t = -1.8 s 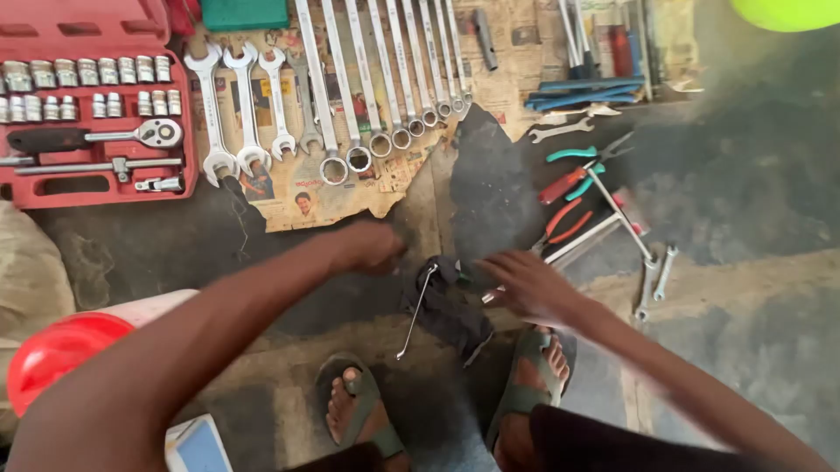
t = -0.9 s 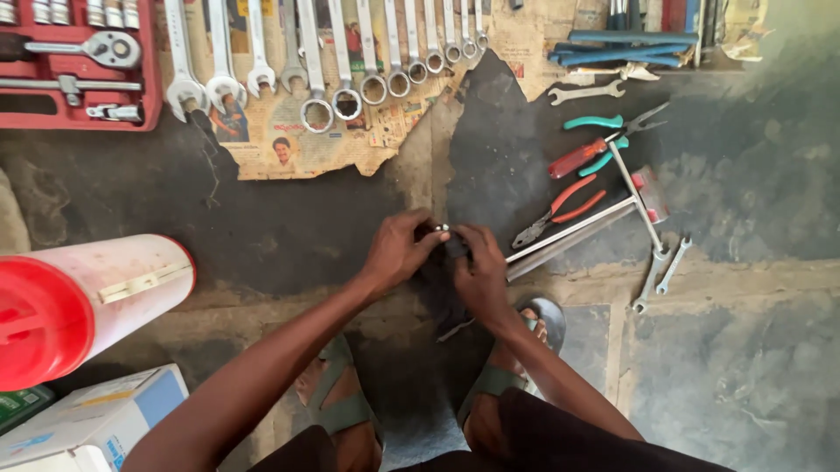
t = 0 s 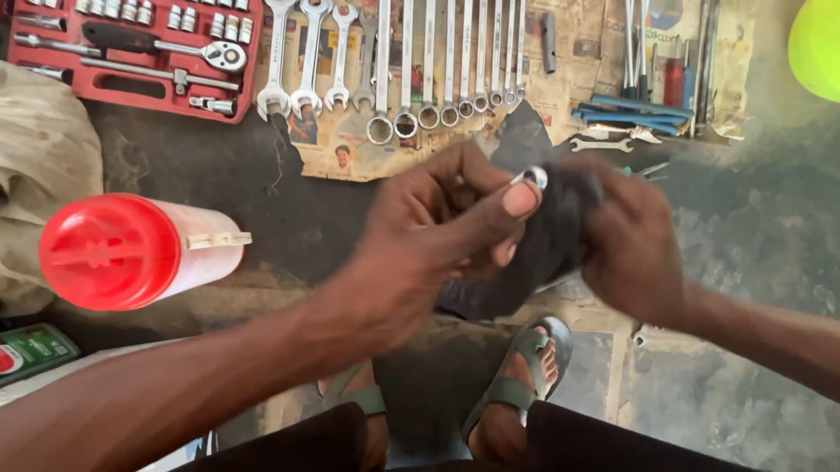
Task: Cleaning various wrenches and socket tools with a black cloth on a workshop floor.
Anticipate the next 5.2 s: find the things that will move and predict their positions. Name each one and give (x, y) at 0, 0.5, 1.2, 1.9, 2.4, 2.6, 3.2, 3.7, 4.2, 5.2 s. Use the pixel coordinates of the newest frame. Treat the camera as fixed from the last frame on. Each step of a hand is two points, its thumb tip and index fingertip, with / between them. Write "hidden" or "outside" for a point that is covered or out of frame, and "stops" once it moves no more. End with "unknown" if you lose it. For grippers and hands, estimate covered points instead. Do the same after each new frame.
small silver offset ring wrench: (492, 220) (462, 268) (437, 322) (445, 327) (449, 299) (537, 376) (479, 331) (476, 318) (469, 314) (469, 323)
black cleaning cloth: (538, 246) (544, 241) (524, 248) (512, 256) (507, 277) (496, 257) (546, 312) (538, 303) (527, 291) (540, 290)
left hand: (518, 203)/(503, 212) (488, 239)/(491, 232) (480, 246)/(483, 249) (492, 273)/(488, 277) (481, 280)/(482, 282) (562, 378)/(568, 375) (506, 313)/(512, 310) (503, 306)/(504, 309) (497, 304)/(494, 306) (502, 318)/(501, 306)
right hand: (543, 211)/(546, 191) (556, 236)/(534, 202) (532, 255)/(511, 216) (522, 269)/(500, 228) (517, 275)/(482, 232) (528, 243)/(511, 215) (544, 306)/(522, 270) (530, 305)/(508, 255) (524, 300)/(502, 248) (565, 305)/(552, 267)

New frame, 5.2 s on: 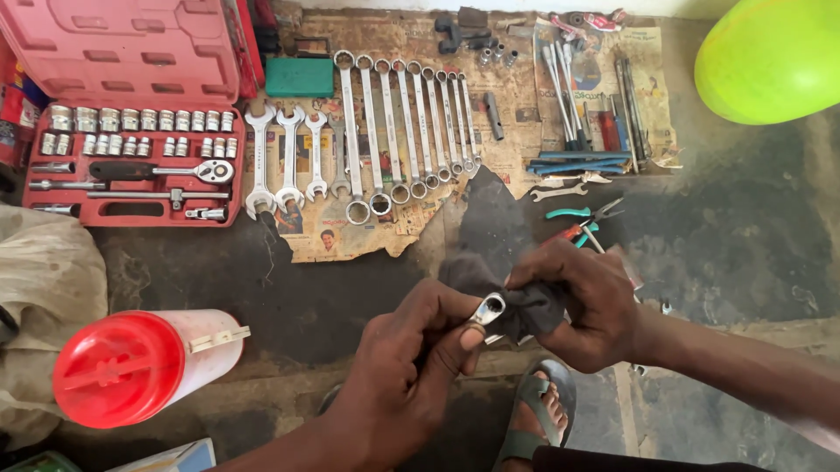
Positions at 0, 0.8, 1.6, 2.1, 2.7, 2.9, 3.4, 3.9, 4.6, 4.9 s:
small silver offset ring wrench: (446, 341) (416, 339) (420, 342) (404, 317) (401, 300) (396, 298) (386, 280) (388, 286) (380, 293) (383, 297)
black cleaning cloth: (512, 302) (514, 320) (495, 280) (503, 294) (484, 296) (478, 290) (474, 263) (468, 254) (420, 286) (431, 251)
left hand: (476, 333)/(474, 321) (472, 339)/(480, 329) (485, 349)/(489, 334) (472, 327)/(456, 298) (457, 297)/(446, 287) (453, 294)/(443, 284) (450, 271)/(441, 270) (433, 254)/(420, 246) (408, 254)/(414, 265) (409, 257)/(412, 280)
right hand: (540, 314)/(522, 277) (531, 329)/(513, 302) (522, 293)/(498, 265) (527, 290)/(504, 271) (501, 300)/(491, 267) (504, 288)/(495, 255) (465, 303)/(455, 276) (478, 243)/(480, 223) (461, 357)/(448, 334) (455, 298)/(454, 249)

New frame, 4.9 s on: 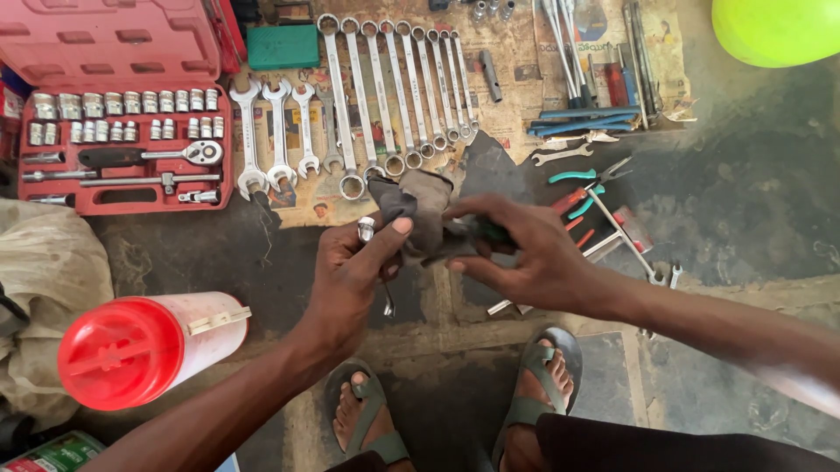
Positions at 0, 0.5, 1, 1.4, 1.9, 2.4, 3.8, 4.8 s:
small silver offset ring wrench: (377, 267) (372, 261) (390, 255) (409, 266) (388, 286) (379, 271) (407, 311) (402, 303)
black cleaning cloth: (427, 218) (410, 230) (461, 216) (484, 256) (487, 214) (482, 218) (469, 279) (499, 301)
left hand: (403, 225)/(407, 249) (397, 212)/(395, 245) (481, 263)/(471, 233) (480, 296)/(504, 250) (427, 263)/(425, 229) (434, 284)/(436, 257) (460, 380)/(518, 314) (465, 352)/(503, 296)
right hand: (453, 267)/(451, 214) (478, 261)/(462, 248) (476, 261)/(457, 251) (517, 285)/(469, 260) (489, 243)/(471, 234) (483, 266)/(477, 247) (467, 313)/(467, 298) (485, 338)/(485, 325)

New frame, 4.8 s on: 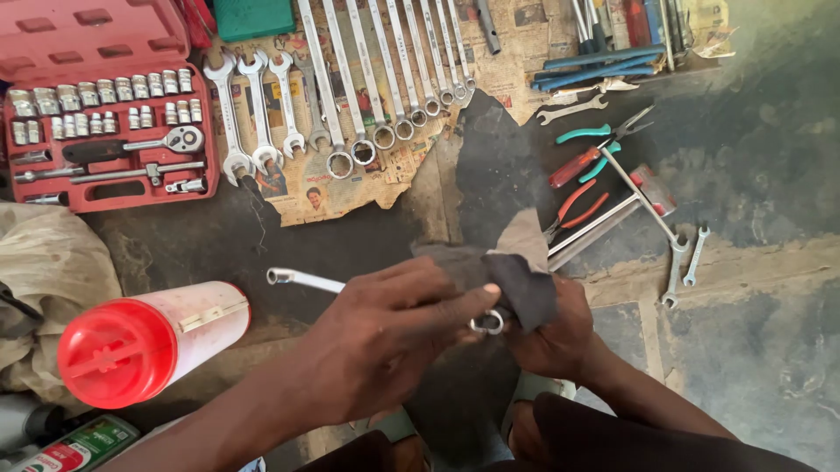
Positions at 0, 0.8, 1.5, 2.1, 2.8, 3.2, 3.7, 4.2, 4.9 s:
small silver offset ring wrench: (383, 299) (370, 270) (370, 274) (358, 271) (362, 276) (358, 273) (389, 295) (375, 278) (399, 280)
black cleaning cloth: (505, 275) (494, 261) (472, 284) (488, 275) (472, 268) (482, 286) (464, 261) (489, 300) (456, 327)
left hand: (458, 347)/(496, 290) (424, 378)/(461, 347) (423, 380)/(436, 359) (411, 386)/(433, 351) (419, 385)/(456, 342) (416, 377)/(460, 328) (446, 407)/(492, 364) (418, 380)/(480, 333) (429, 402)/(422, 381)
right hand: (490, 315)/(491, 302) (507, 323)/(506, 306) (496, 353)/(485, 324) (499, 329)/(492, 306) (489, 300)/(481, 291) (491, 328)/(487, 312) (494, 298)/(488, 290) (495, 334)/(498, 319) (493, 388)/(489, 370)

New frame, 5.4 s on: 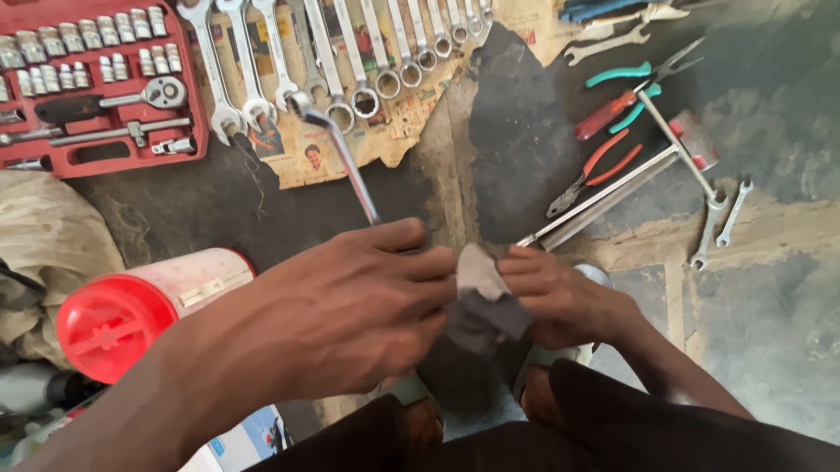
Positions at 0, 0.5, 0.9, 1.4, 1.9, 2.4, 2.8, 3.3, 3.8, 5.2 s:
small silver offset ring wrench: (375, 226) (413, 216) (428, 229) (429, 223) (450, 240) (441, 219) (454, 239) (400, 184) (316, 219) (297, 238)
black cleaning cloth: (480, 299) (468, 265) (472, 263) (451, 238) (444, 240) (435, 228) (443, 239) (490, 285) (487, 246) (438, 234)
left hand: (414, 345)/(416, 324) (421, 349)/(401, 343) (421, 348)/(396, 347) (416, 344)/(388, 347) (439, 341)/(408, 345) (436, 343)/(406, 350) (434, 343)/(421, 341) (395, 302)/(375, 284) (399, 255)/(399, 232) (374, 231)/(378, 211)
right hand: (514, 311)/(493, 310) (481, 310)/(475, 299) (486, 313)/(476, 299) (485, 308)/(479, 303) (472, 329)/(456, 307) (490, 307)/(483, 293) (477, 328)/(463, 308) (495, 308)/(490, 293) (485, 282)/(481, 241) (438, 266)/(456, 271)

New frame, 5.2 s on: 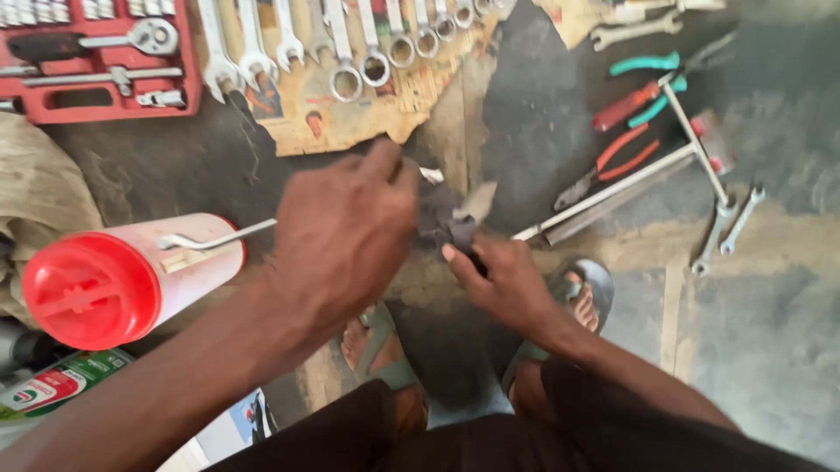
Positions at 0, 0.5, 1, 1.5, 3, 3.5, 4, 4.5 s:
small silver offset ring wrench: (299, 215) (300, 218) (302, 220) (289, 193) (298, 205) (334, 230) (396, 235) (372, 259)
black cleaning cloth: (449, 216) (466, 187) (460, 192) (449, 195) (470, 177) (446, 177) (459, 166) (614, 110)
left hand: (384, 212)/(389, 190) (391, 214)/(394, 191) (393, 216)/(391, 199) (378, 189)/(385, 162) (387, 168)/(383, 169) (403, 192)/(410, 193) (426, 207)/(448, 190) (398, 211)/(417, 212)
right hand: (448, 251)/(465, 256) (455, 223)/(464, 228) (446, 215)/(455, 222) (447, 230)/(449, 228) (457, 200)/(464, 220) (432, 199)/(446, 217) (460, 177)/(460, 216) (673, 117)/(652, 145)

